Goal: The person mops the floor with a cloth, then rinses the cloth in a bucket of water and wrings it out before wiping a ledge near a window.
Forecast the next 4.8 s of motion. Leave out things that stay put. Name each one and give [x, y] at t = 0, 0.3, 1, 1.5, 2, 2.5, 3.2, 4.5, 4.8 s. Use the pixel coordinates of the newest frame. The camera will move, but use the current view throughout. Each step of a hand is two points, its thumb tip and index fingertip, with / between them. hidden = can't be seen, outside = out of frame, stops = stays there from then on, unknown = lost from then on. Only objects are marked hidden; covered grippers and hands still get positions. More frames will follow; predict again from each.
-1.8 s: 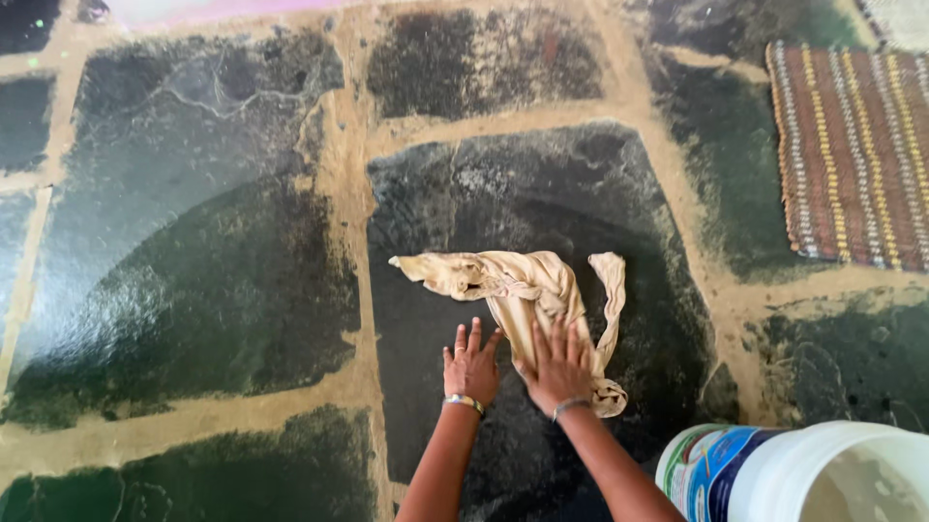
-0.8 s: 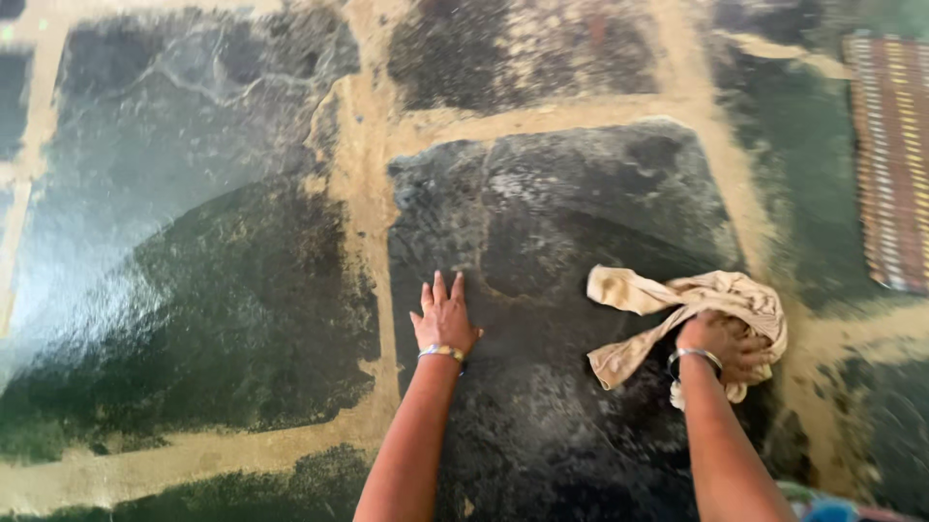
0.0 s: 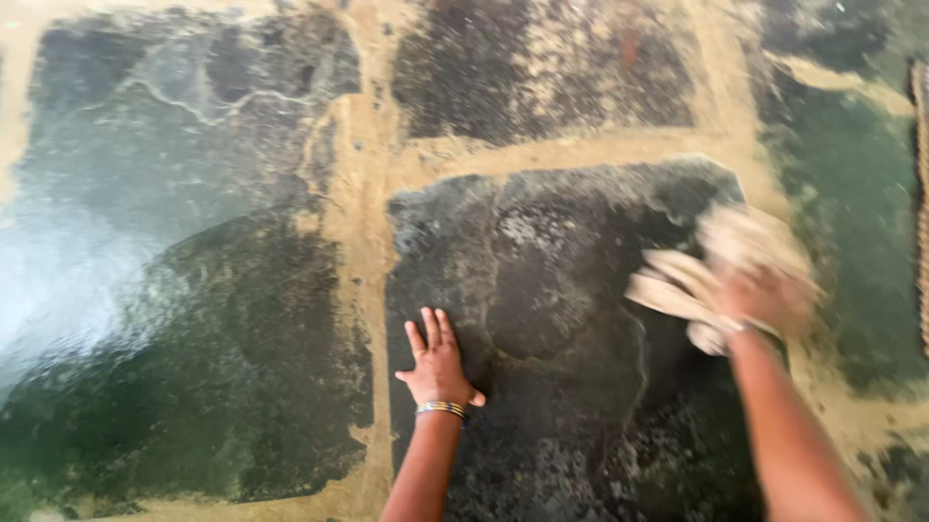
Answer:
beige mopping cloth: [737, 268] [666, 254] [537, 477] outside [642, 390] outside outside [433, 454] [425, 384]
left hand: [484, 402]/[439, 309] [480, 404]/[438, 309] outside/[489, 480] outside outside/[486, 515] outside outside [446, 491]/[379, 419] [446, 421]/[380, 358]
right hand: [722, 248]/[740, 253] [621, 238]/[642, 236] outside/[527, 487] outside [617, 420]/[641, 392] outside outside/[535, 495] [445, 439]/[460, 389] [441, 378]/[449, 332]

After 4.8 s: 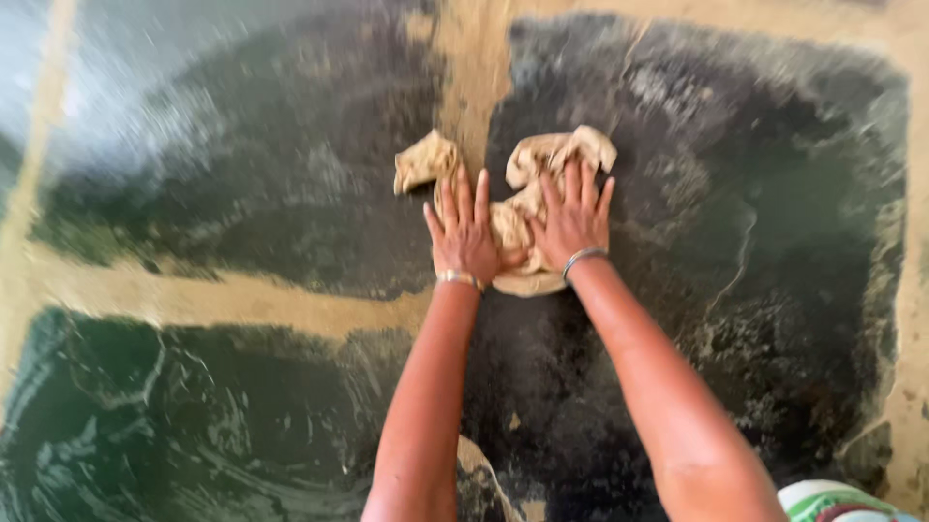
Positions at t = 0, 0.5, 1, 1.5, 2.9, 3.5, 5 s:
beige mopping cloth: [514, 220] [526, 347] [555, 397] [583, 209] [338, 230] [352, 303] [455, 237]
left hand: [530, 257]/[478, 179] [540, 398]/[503, 318] [566, 443]/[523, 347] [599, 257]/[560, 167] [346, 270]/[286, 208] [352, 329]/[299, 272] [459, 267]/[400, 203]
right hand: [527, 222]/[546, 176] [542, 359]/[552, 302] [574, 392]/[622, 359] [607, 213]/[635, 162] [352, 235]/[359, 178] [369, 302]/[367, 245] [493, 238]/[505, 190]

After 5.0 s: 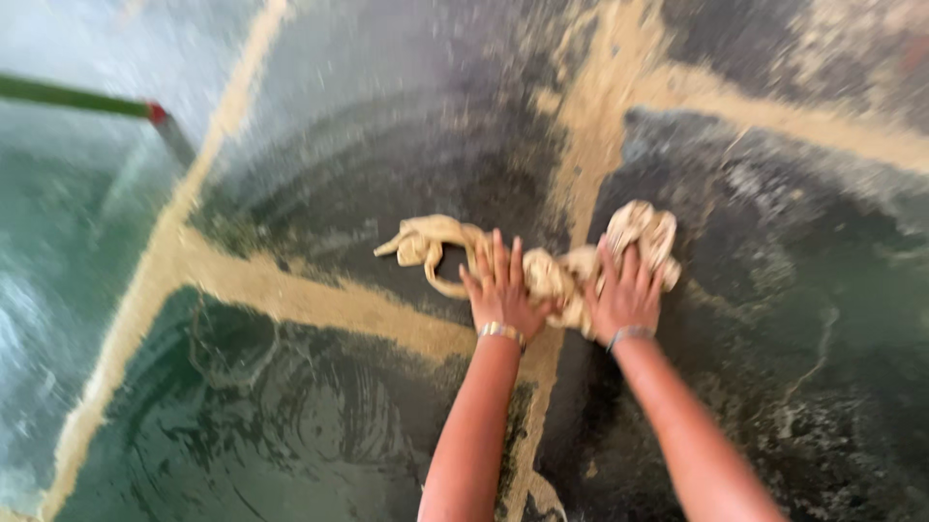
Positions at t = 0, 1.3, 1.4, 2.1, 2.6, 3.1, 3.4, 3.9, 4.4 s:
beige mopping cloth: [555, 276] [567, 398] [567, 398] [554, 430] [568, 457] [622, 325] [603, 295] [607, 226] [611, 357]
left hand: [558, 302]/[514, 238] [566, 444]/[548, 360] [567, 444]/[546, 361] [536, 470]/[530, 407] [520, 424]/[503, 416] [589, 404]/[558, 326] [598, 367]/[569, 303] [610, 291]/[584, 236] [606, 453]/[582, 382]
right hand: [585, 282]/[604, 241] [601, 430]/[590, 364] [601, 431]/[589, 365] [561, 498]/[595, 407] [619, 489]/[632, 498] [616, 361]/[646, 317] [590, 335]/[627, 286] [610, 262]/[642, 211] [594, 429]/[629, 387]

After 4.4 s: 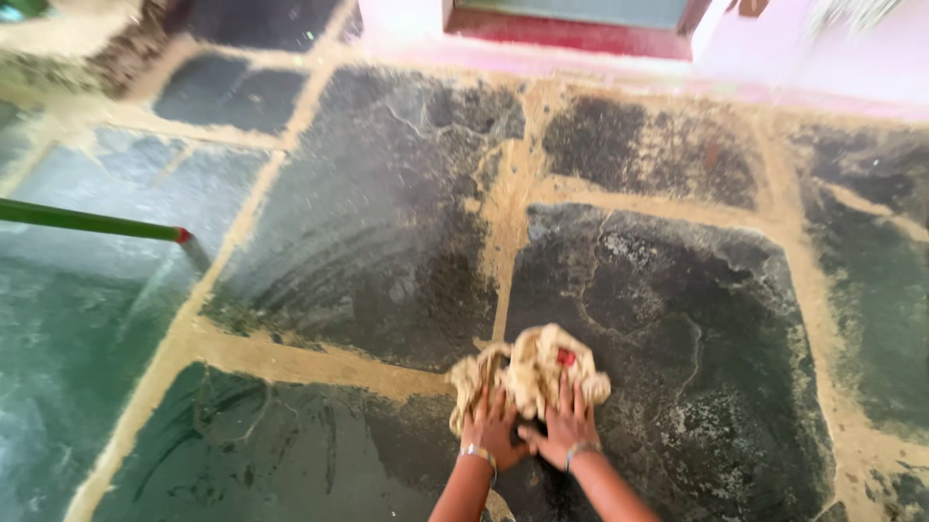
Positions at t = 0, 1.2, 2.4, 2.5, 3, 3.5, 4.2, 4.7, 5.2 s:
beige mopping cloth: [530, 374] [373, 318] [247, 446] [234, 428] [265, 432] [512, 375] [554, 328] [562, 367] [521, 458]
left hand: [534, 448]/[513, 399] [365, 340]/[342, 319] [250, 469]/[218, 473] [234, 454]/[197, 455] [257, 450]/[220, 450] [514, 435]/[491, 401] [540, 360]/[524, 322] [531, 422]/[529, 378] [486, 452]/[483, 445]
right hand: [521, 430]/[549, 398] [378, 339]/[389, 308] [274, 471]/[271, 448] [259, 447]/[252, 423] [294, 487]/[293, 462] [537, 425]/[547, 397] [565, 355]/[591, 330] [546, 419]/[571, 391] [568, 475]/[570, 458]

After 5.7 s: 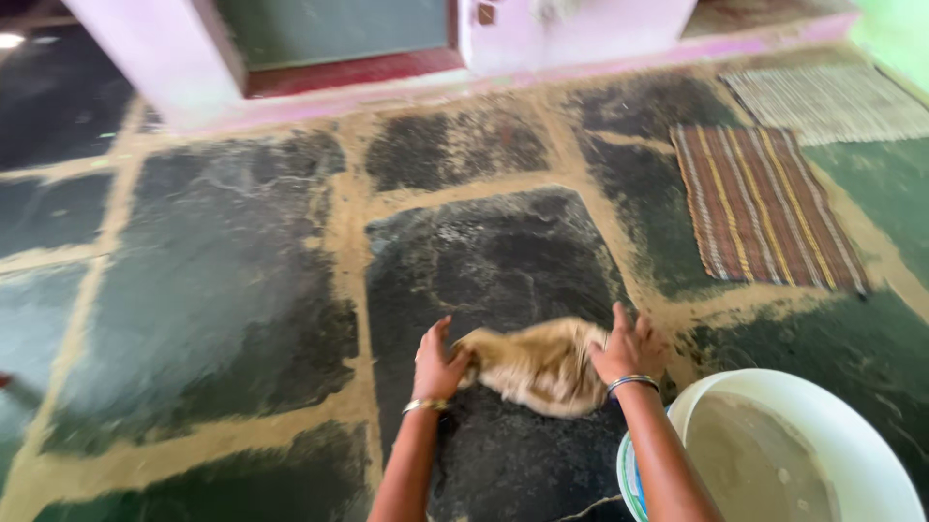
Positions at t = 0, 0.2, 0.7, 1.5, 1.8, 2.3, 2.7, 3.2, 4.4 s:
beige mopping cloth: [537, 365] [544, 333] [536, 369] [503, 328] [500, 301] [473, 406] [478, 349] [485, 363] [753, 427]
left hand: [465, 354]/[447, 325] [517, 353]/[500, 315] [534, 430]/[524, 390] [494, 356]/[472, 328] [479, 331]/[460, 303] [466, 454]/[444, 421] [472, 385]/[449, 354] [471, 405]/[468, 384] [746, 476]/[743, 442]
right hand: [587, 343]/[608, 311] [578, 321]/[607, 300] [547, 417]/[563, 389] [510, 348]/[528, 321] [506, 327]/[516, 312] [489, 471]/[493, 444] [495, 382]/[507, 353] [505, 422]/[504, 407] [736, 477]/[737, 469]

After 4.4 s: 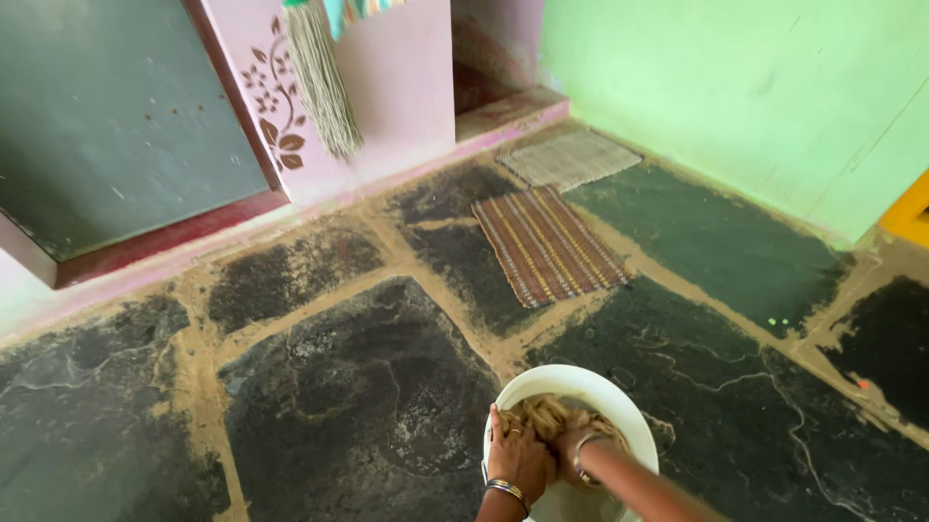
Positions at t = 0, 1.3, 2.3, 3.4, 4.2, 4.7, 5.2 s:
beige mopping cloth: [552, 419] [571, 427] [585, 399] [589, 413] [548, 405] [572, 411] [564, 410]
left hand: [545, 459]/[542, 434] [537, 426]/[528, 413] [531, 434]/[529, 395] [600, 459]/[577, 420] [539, 398]/[526, 363] [557, 413]/[554, 389] [595, 444]/[578, 434]
right hand: [562, 464]/[564, 458] [590, 399]/[584, 388] [589, 346]/[601, 346] [607, 365]/[587, 358] [565, 430]/[562, 388] [597, 397]/[575, 365] [567, 396]/[570, 388]

